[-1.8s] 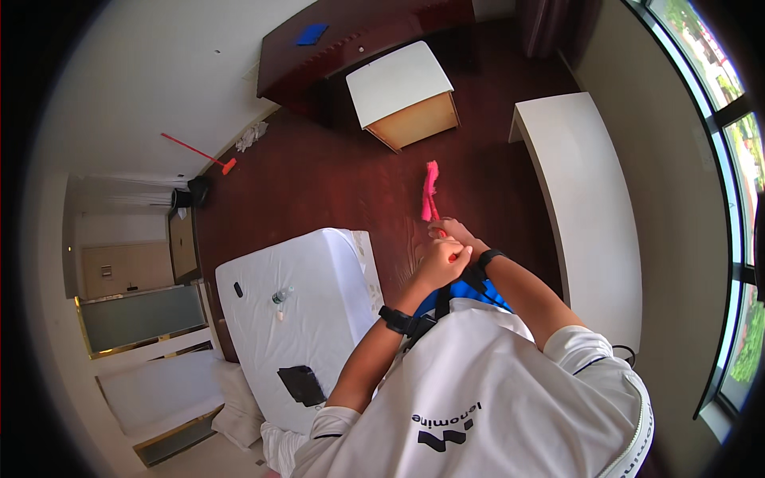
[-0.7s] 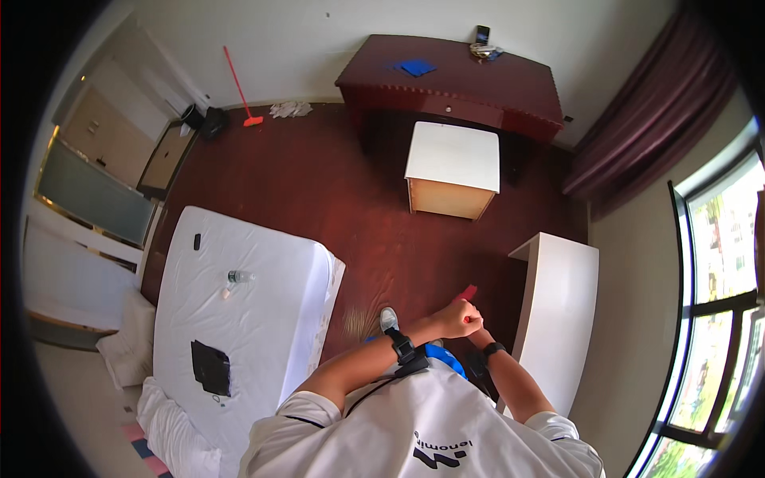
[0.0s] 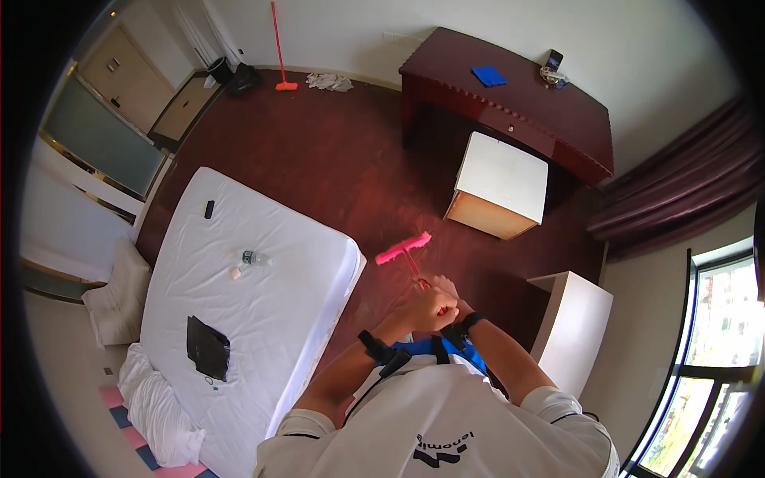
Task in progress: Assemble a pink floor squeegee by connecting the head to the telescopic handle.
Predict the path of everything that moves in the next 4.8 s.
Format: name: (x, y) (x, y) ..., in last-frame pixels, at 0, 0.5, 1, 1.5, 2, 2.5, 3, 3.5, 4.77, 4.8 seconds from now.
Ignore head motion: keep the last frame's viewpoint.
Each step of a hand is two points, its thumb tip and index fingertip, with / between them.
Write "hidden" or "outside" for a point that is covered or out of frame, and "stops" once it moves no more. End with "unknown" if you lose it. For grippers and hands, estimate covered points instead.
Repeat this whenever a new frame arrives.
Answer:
pink broom with red handle: (414, 266) (412, 253) (397, 186) (379, 177) (354, 157) (340, 120) (319, 92) (280, 151) (299, 131) (300, 130)
left hand: (460, 317)/(450, 319) (436, 282)/(428, 285) (437, 220)/(431, 221) (416, 204)/(412, 204) (370, 163)/(366, 165) (349, 111)/(342, 115) (339, 96)/(332, 97) (301, 126)/(296, 127) (317, 116)/(314, 122) (316, 116)/(313, 122)
right hand: (422, 291)/(419, 282) (414, 280)/(411, 273) (403, 216)/(401, 212) (393, 202)/(394, 202) (368, 182)/(366, 181) (347, 136)/(346, 137) (333, 110)/(331, 110) (305, 169)/(300, 165) (318, 142)/(318, 145) (318, 143)/(319, 146)

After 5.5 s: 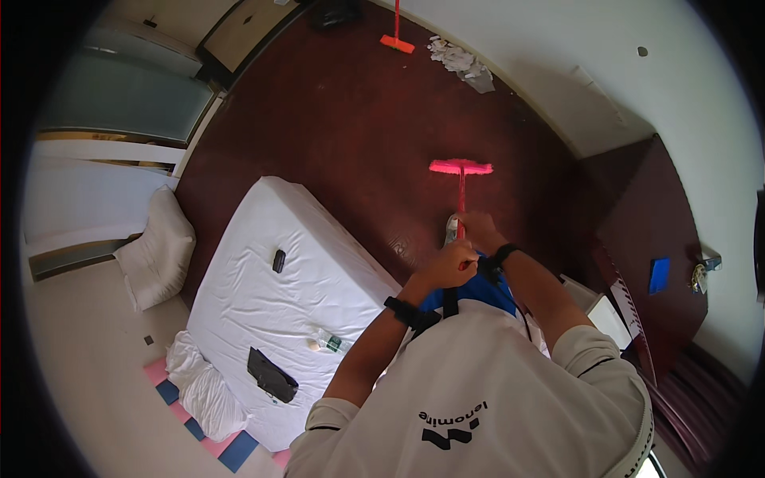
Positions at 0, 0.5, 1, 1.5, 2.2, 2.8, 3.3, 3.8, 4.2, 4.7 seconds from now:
pink broom with red handle: (461, 200) (480, 131) (475, 177) (498, 232) (495, 385) (472, 428) (505, 448) (509, 462) outside outside
left hand: (480, 265)/(470, 267) (496, 189)/(487, 190) (470, 219)/(463, 214) (463, 240)/(459, 237) (487, 388)/(484, 387) (477, 434)/(473, 432) (503, 464)/(507, 458) (510, 476)/(511, 471) outside outside
right hand: (463, 234)/(459, 223) (474, 167)/(474, 160) (462, 205)/(464, 200) (464, 228)/(470, 226) (482, 359)/(484, 362) (468, 403)/(465, 405) (497, 427)/(495, 424) (506, 440)/(505, 439) (470, 463)/(469, 461) (441, 467)/(437, 464)

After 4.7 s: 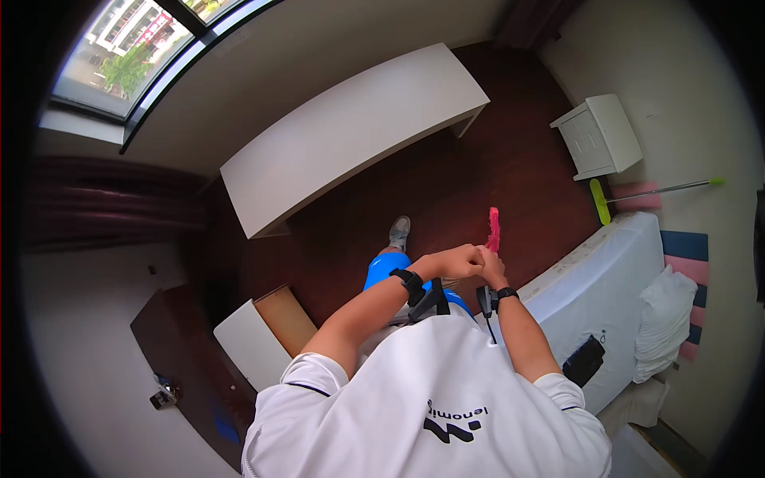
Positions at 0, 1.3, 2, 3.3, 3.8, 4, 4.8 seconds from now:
pink broom with red handle: (491, 241) (552, 154) (558, 98) (569, 127) (544, 172) (548, 220) (503, 164)
left hand: (482, 272)/(473, 271) (581, 178)/(570, 176) (594, 117)/(585, 119) (585, 77)/(581, 84) (580, 146)/(578, 150) (579, 181)/(577, 183) (539, 152)/(543, 163)
right hand: (475, 255)/(480, 250) (543, 182)/(543, 181) (559, 116)/(555, 118) (543, 111)/(537, 109) (541, 176)/(534, 178) (546, 207)/(541, 214) (504, 171)/(493, 168)

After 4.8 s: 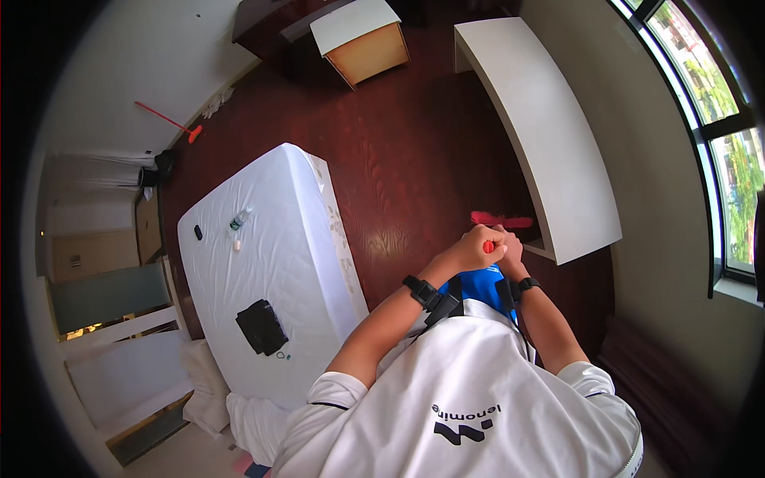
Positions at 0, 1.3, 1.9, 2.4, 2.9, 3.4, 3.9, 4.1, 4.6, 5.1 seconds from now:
pink broom with red handle: (498, 225) (494, 181) (345, 122) (435, 88) (385, 75) (344, 95) (413, 63) (355, 71) (280, 101) (278, 120)
left hand: (507, 246)/(494, 250) (505, 176)/(493, 181) (381, 123)/(373, 130) (428, 94)/(420, 102) (379, 63)/(378, 78) (385, 69)/(375, 76) (386, 48)/(389, 60) (371, 45)/(367, 58) (291, 78)/(292, 88) (298, 120)/(298, 128)
right hand: (490, 241)/(495, 232) (491, 193)/(498, 194) (375, 142)/(371, 140) (436, 119)/(438, 118) (387, 107)/(391, 107) (365, 111)/(365, 114) (402, 85)/(411, 87) (378, 90)/(379, 89) (310, 111)/(306, 113) (309, 132)/(305, 131)

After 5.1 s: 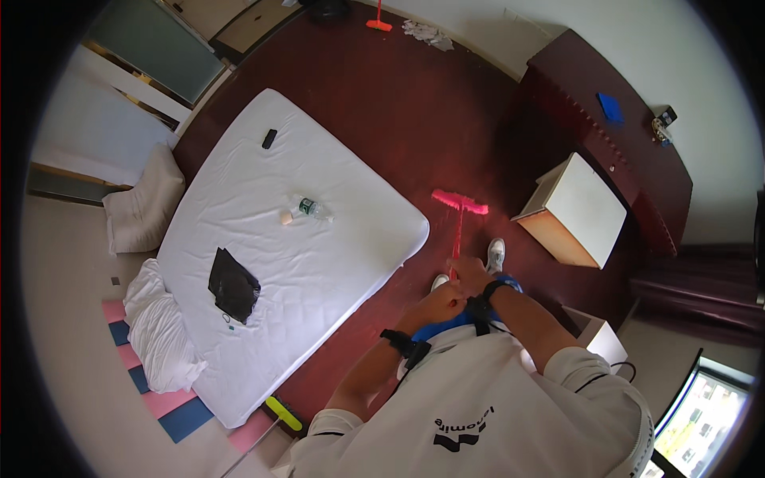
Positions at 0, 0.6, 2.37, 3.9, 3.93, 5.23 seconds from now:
pink broom with red handle: (458, 235) (450, 188) (430, 26) (258, 17) (259, 15) (211, 33)
left hand: (469, 303)/(459, 306) (463, 256)/(453, 258) (431, 29)/(424, 32) outside outside (242, 6)/(240, 11)
right hand: (457, 278)/(456, 269) (450, 239)/(449, 230) (426, 54)/(426, 53) (275, 25)/(276, 25) (275, 24)/(276, 24) (226, 35)/(225, 35)

